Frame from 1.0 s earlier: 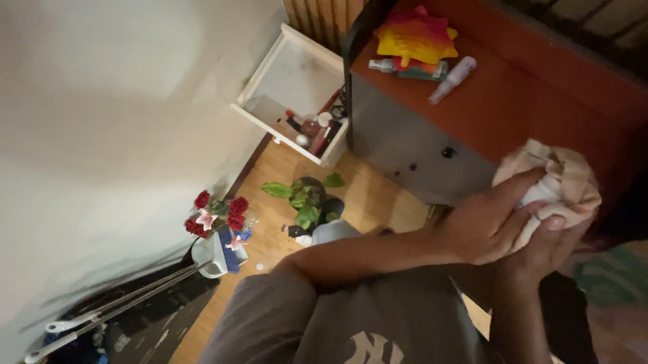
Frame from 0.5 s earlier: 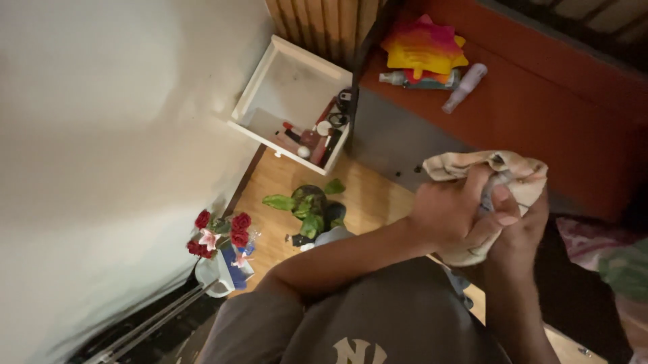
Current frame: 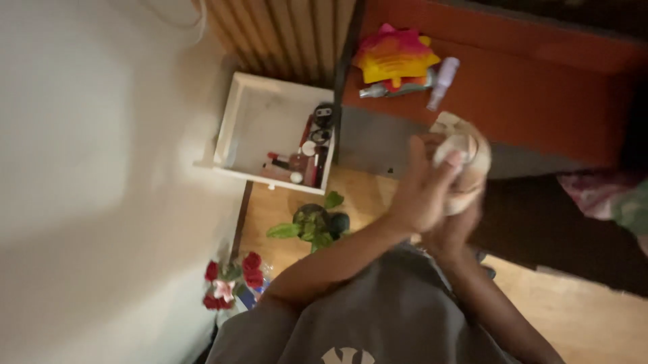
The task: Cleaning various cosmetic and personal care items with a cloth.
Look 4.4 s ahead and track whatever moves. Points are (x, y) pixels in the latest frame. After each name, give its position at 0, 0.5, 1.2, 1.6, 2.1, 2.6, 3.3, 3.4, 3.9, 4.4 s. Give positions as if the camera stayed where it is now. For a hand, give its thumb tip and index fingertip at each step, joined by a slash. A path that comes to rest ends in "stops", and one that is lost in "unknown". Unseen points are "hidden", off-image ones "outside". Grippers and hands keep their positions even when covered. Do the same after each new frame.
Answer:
beige cleaning cloth: (468, 162) (454, 183) (469, 206) (516, 187) (563, 158) (547, 159) (444, 165) (427, 161) (416, 171) (427, 188)
white bottle with blue label: (447, 157) (442, 182) (434, 221) (493, 213) (530, 188) (514, 161) (454, 158) (445, 157) (401, 155) (409, 188)
left hand: (456, 156)/(447, 143) (434, 160)/(453, 176) (430, 166)/(448, 202) (506, 167)/(508, 209) (545, 156)/(540, 159) (518, 156)/(531, 148) (440, 149)/(455, 144) (420, 150)/(427, 145) (416, 145)/(412, 135) (414, 149)/(427, 154)
right hand: (460, 172)/(468, 154) (456, 187)/(454, 156) (452, 211)/(462, 193) (498, 191)/(504, 191) (560, 152)/(546, 163) (547, 176)/(543, 124) (442, 171)/(438, 133) (413, 192)/(428, 138) (409, 190)/(427, 130) (426, 191)/(435, 143)

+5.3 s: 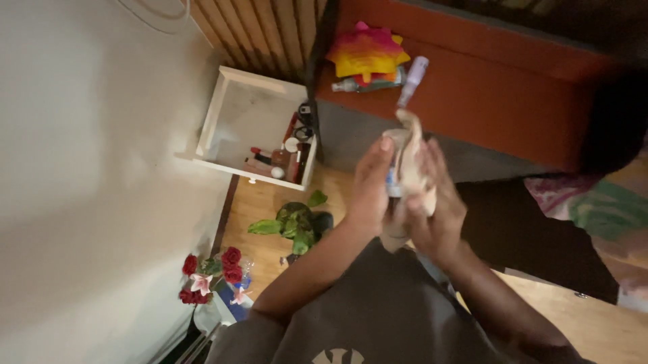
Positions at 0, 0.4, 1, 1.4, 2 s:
beige cleaning cloth: (412, 177) (415, 181) (422, 181) (412, 187) (402, 167)
white bottle with blue label: (394, 170) (406, 151) (407, 160) (404, 155) (390, 147)
left hand: (390, 133)/(403, 141) (393, 130)/(414, 145) (394, 143)/(404, 138) (396, 132)/(412, 146) (376, 122)/(405, 149)
right hand: (412, 199)/(416, 157) (414, 211)/(419, 168) (416, 210)/(427, 159) (404, 213)/(422, 169) (390, 202)/(412, 154)

